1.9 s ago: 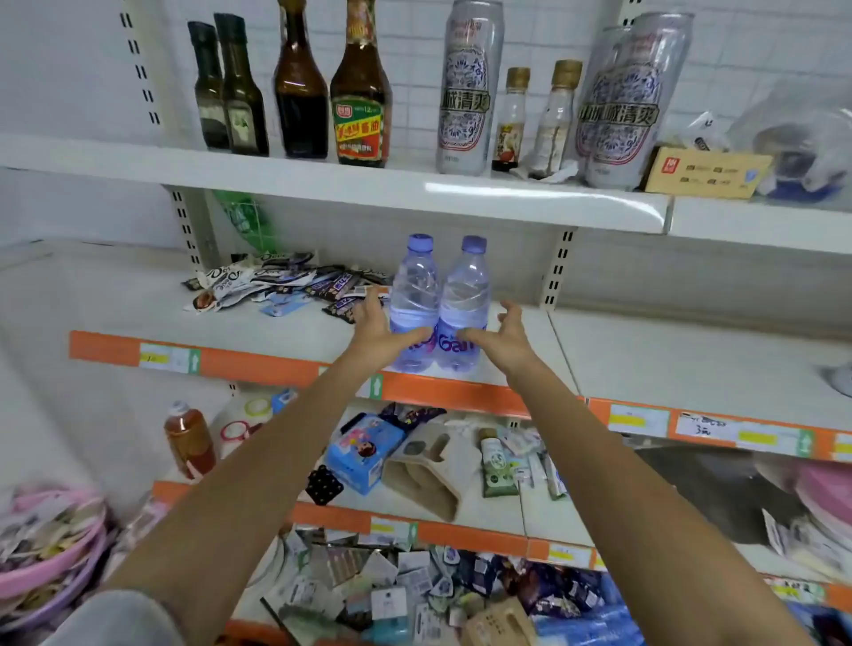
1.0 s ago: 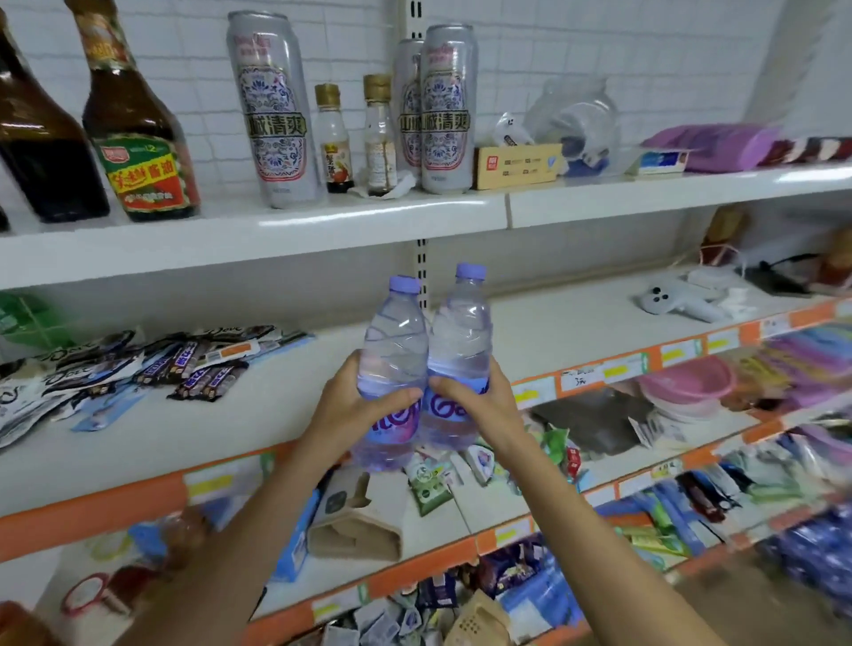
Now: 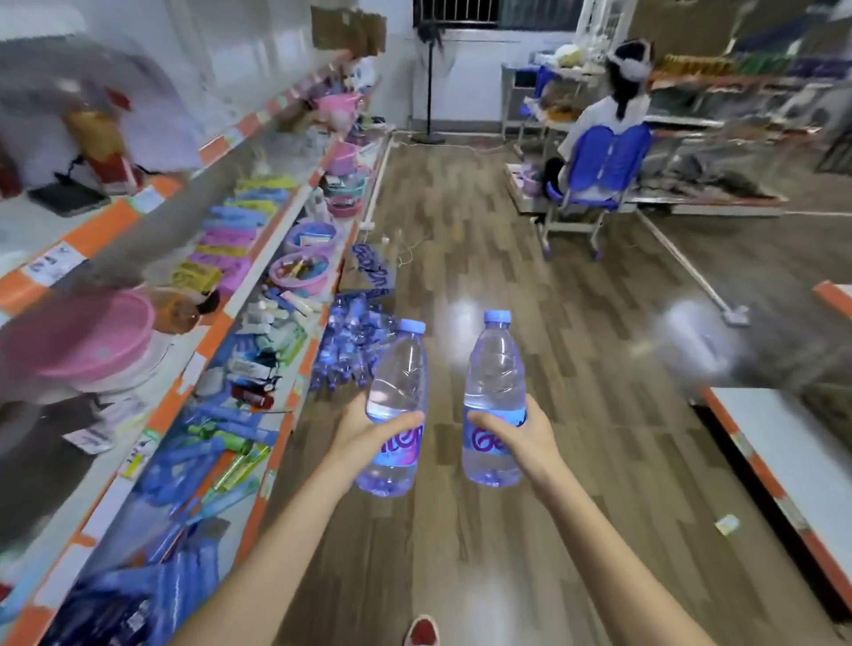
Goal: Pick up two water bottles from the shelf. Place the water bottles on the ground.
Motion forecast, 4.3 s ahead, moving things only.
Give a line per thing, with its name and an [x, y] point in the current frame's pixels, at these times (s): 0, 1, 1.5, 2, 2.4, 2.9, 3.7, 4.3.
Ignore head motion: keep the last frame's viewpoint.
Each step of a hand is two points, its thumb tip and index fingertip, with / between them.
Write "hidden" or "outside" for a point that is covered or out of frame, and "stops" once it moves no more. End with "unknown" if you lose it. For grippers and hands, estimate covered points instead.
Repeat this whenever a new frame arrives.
clear water bottle with blue cap: [394, 410] [496, 224] [490, 177] [502, 159] [471, 167] [433, 197] [416, 325] [413, 359]
clear water bottle with blue cap: [494, 400] [554, 214] [540, 174] [535, 146] [485, 150] [426, 169] [402, 311] [407, 345]
left hand: [422, 422]/[408, 401] [515, 223]/[497, 226] [504, 176]/[493, 180] [516, 154]/[496, 162] [482, 159]/[465, 169] [439, 186]/[428, 202] [414, 315]/[416, 332] [408, 348]/[401, 373]
right hand: [470, 421]/[485, 405] [543, 220]/[549, 220] [530, 184]/[540, 174] [530, 150]/[529, 152] [489, 154]/[479, 155] [434, 175]/[421, 172] [411, 311]/[398, 316] [412, 340]/[401, 346]

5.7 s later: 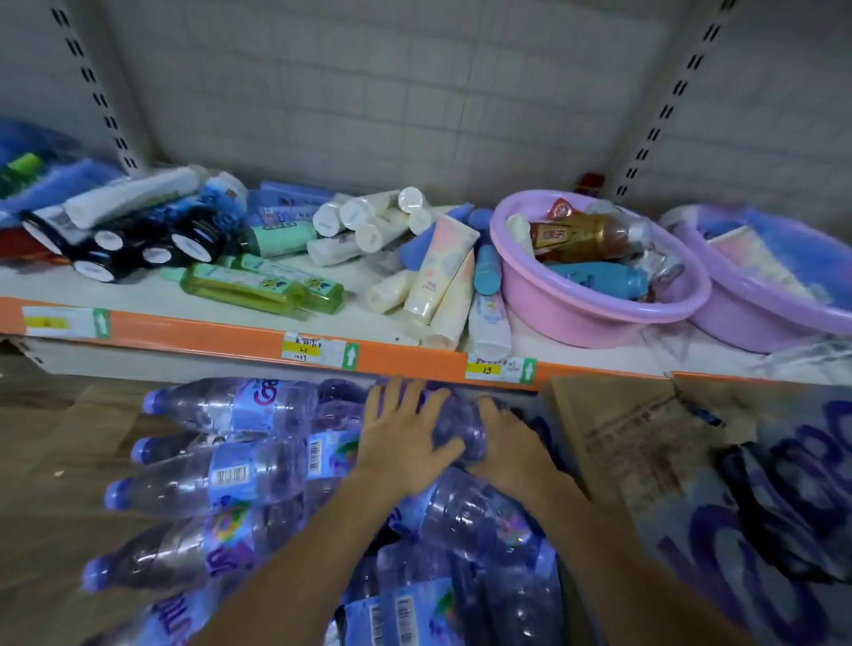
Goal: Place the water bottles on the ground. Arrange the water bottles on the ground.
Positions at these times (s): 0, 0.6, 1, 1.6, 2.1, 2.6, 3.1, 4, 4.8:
clear water bottle with blue cap: hidden [421, 439] [421, 439] [424, 444] [433, 413] [447, 413] stops
clear water bottle with blue cap: hidden [477, 443] [477, 443] [479, 440] [484, 424] [489, 425] [498, 413] stops
clear water bottle with blue cap: hidden hidden hidden hidden [435, 562] [435, 562] [435, 562] [445, 613] [430, 479]
clear water bottle with blue cap: hidden hidden hidden hidden [501, 579] [501, 579] [501, 579] [507, 580] [503, 484]
left hand: [464, 438]/[448, 383] [458, 502]/[432, 463] [422, 547]/[393, 470] [428, 497]/[417, 431] [455, 384]/[430, 380] [472, 382]/[448, 368] [462, 597]/[431, 614] outside [436, 429]/[412, 419]
right hand: [460, 456]/[472, 411] [422, 620]/[435, 532] [447, 497]/[443, 492] [473, 574]/[455, 537] [501, 388]/[490, 364] [509, 403]/[496, 365] [480, 644]/outside outside/[505, 619] [509, 453]/[512, 434]

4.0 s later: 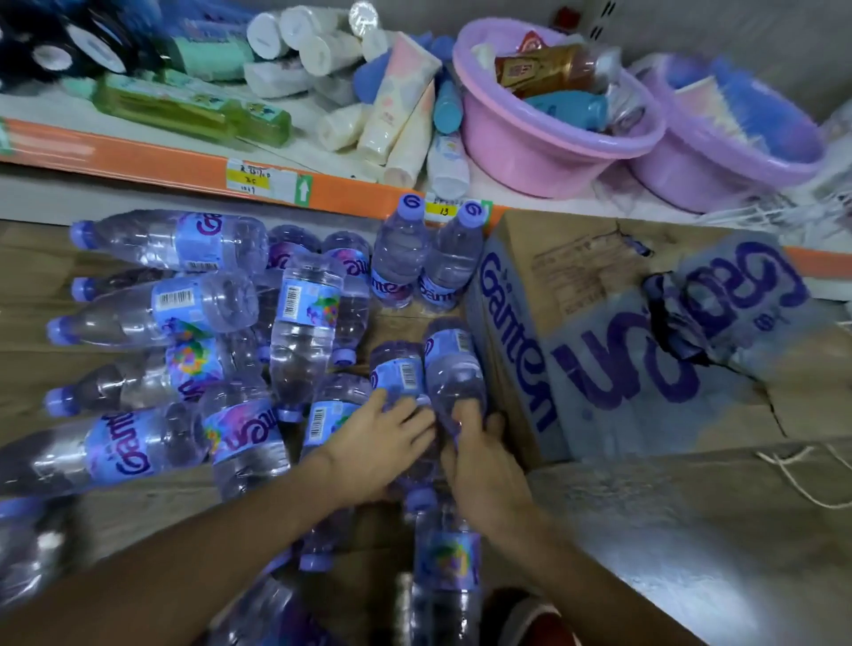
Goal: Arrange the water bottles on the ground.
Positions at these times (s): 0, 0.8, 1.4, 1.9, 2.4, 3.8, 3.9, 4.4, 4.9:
clear water bottle with blue cap: [402, 406] [388, 300] [402, 309] stops
clear water bottle with blue cap: [455, 380] [455, 303] [468, 298] stops
clear water bottle with blue cap: [246, 453] [246, 453] [246, 453] [238, 457] [332, 423] [400, 370] stops
clear water bottle with blue cap: [330, 440] [330, 440] [330, 440] [347, 450] [441, 398] [463, 359] stops
clear water bottle with blue cap: [285, 256] [285, 256] [285, 256] [285, 256] [285, 256] [285, 256] [285, 256] [280, 272] [256, 253]
clear water bottle with blue cap: [346, 290] [346, 290] [346, 290] [346, 290] [346, 290] [346, 290] [346, 290] [345, 277] [325, 270]
left hand: [374, 521]/[405, 443] [393, 250]/[370, 245] [381, 351]/[370, 307] [254, 525]/[242, 532] [388, 403]/[363, 347] [255, 332]/[244, 273] [267, 336]/[259, 286] [265, 402]/[289, 339] [267, 293]/[276, 271]
right hand: [444, 433]/[453, 404] [462, 270]/[465, 256] [405, 356]/[389, 325] [355, 575]/[354, 562] [434, 372]/[454, 337] [314, 297]/[310, 271] [327, 313]/[321, 285] [337, 356]/[320, 309] [318, 343]/[314, 328]

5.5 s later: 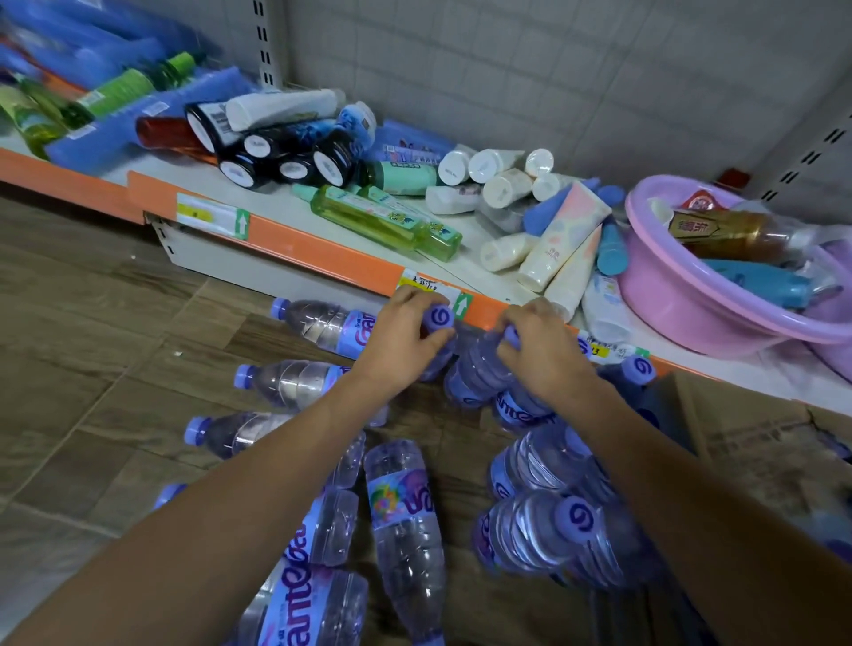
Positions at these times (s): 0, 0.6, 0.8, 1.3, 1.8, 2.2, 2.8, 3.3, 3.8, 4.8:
clear water bottle with blue cap: [286, 519] [286, 519] [286, 519] [264, 535] [260, 527] [358, 521] [433, 415] [432, 390] stops
clear water bottle with blue cap: [405, 539] [405, 539] [405, 539] [385, 532] [395, 539] [429, 507] [492, 444] [495, 421] stops
clear water bottle with blue cap: [266, 442] [266, 442] [266, 442] [266, 442] [266, 442] [266, 442] [266, 442] [266, 442] [286, 455] [367, 486]
clear water bottle with blue cap: [296, 606] [296, 606] [296, 606] [296, 606] [296, 606] [296, 606] [296, 606] [296, 606] [286, 596] [446, 557]
left hand: [445, 328]/[442, 301] [459, 314]/[446, 293] [450, 337]/[437, 296] [239, 484]/[204, 483] [216, 465]/[205, 473] [390, 455]/[397, 428] [445, 383]/[454, 345] [290, 414]/[295, 391] [212, 497]/[201, 453] [371, 454]/[380, 441]
right hand: [507, 338]/[499, 325] [491, 326]/[493, 306] [486, 342]/[496, 299] outside/[377, 550] [403, 616]/[399, 513] [444, 424]/[436, 409] [514, 403]/[493, 369] [374, 451]/[358, 411] [151, 613]/[173, 562] [455, 570]/[465, 537]

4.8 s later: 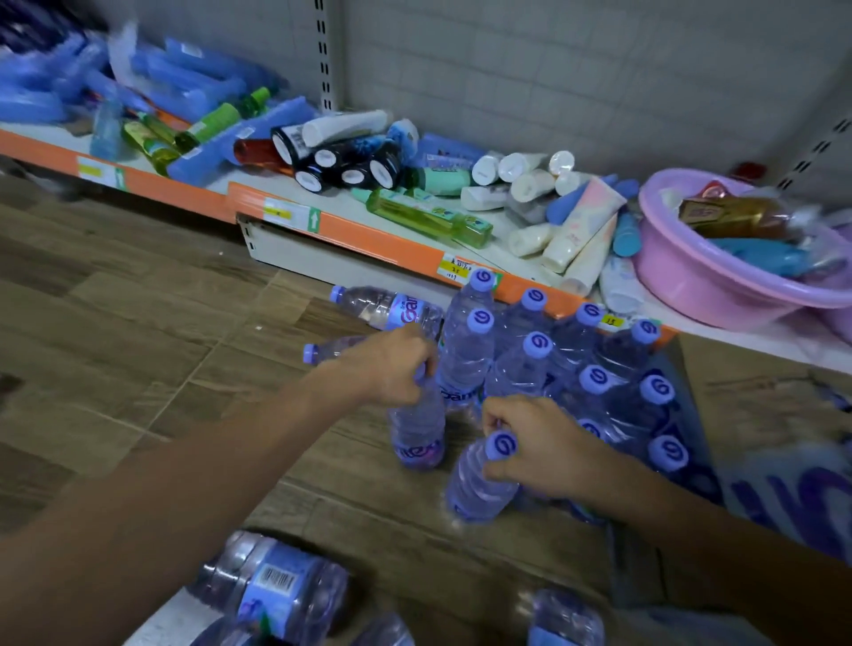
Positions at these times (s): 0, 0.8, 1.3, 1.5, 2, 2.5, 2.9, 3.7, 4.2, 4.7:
clear water bottle with blue cap: [266, 583] [266, 583] [266, 583] [258, 581] [269, 579] [310, 495] [316, 510] [486, 543] [560, 531] [578, 526]
clear water bottle with blue cap: [418, 417] [441, 408] [434, 394] stops
clear water bottle with blue cap: [482, 477] [491, 432] [497, 425] stops
clear water bottle with blue cap: [383, 633] [383, 633] [383, 633] [383, 633] outside [408, 514] [390, 512] [617, 559] [645, 551] [639, 538]
left hand: [423, 386]/[430, 377] [446, 393]/[459, 358] [179, 529]/[208, 478] [154, 574]/[199, 504] [207, 571]/[253, 512] [307, 458]/[306, 430] [329, 480]/[332, 456] [494, 526]/[509, 506] [565, 525]/[581, 488] [591, 537]/[608, 496]
right hand: [489, 465]/[497, 439] [483, 396]/[489, 360] [240, 535]/[243, 497] outside/[303, 604] outside/[358, 617] [403, 501]/[438, 439] [399, 630]/[389, 622] [615, 537]/[645, 517] [629, 522]/[645, 494] [629, 549]/[632, 493]

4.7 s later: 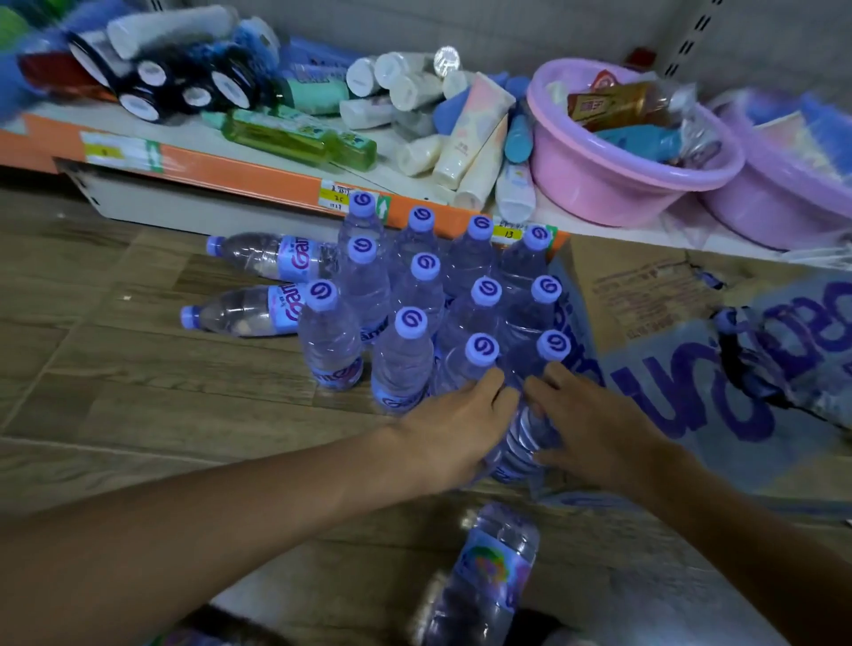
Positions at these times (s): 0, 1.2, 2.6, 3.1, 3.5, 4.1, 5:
clear water bottle with blue cap: [329, 336] [329, 336] [329, 336] [329, 336] [339, 326] [354, 327] [353, 318]
clear water bottle with blue cap: [402, 360] [402, 360] [402, 360] [402, 360] [404, 355] [412, 350] [414, 345]
clear water bottle with blue cap: [250, 310] [282, 317] [282, 415] [342, 388] [344, 395] [344, 395] [352, 400]
clear water bottle with blue cap: [273, 256] [286, 255] [398, 439] [406, 422] stops
left hand: [487, 447]/[501, 406] [210, 297]/[222, 319] [282, 407]/[281, 380] [358, 359]/[350, 337] [353, 316]/[340, 299] [352, 316]/[345, 282] [371, 407]/[368, 382]
right hand: [524, 451]/[524, 399] [216, 270]/[230, 240] [385, 423]/[382, 399] [384, 370]/[398, 341] [397, 347]/[407, 315] [416, 322]/[422, 291] [463, 508]/[461, 413]

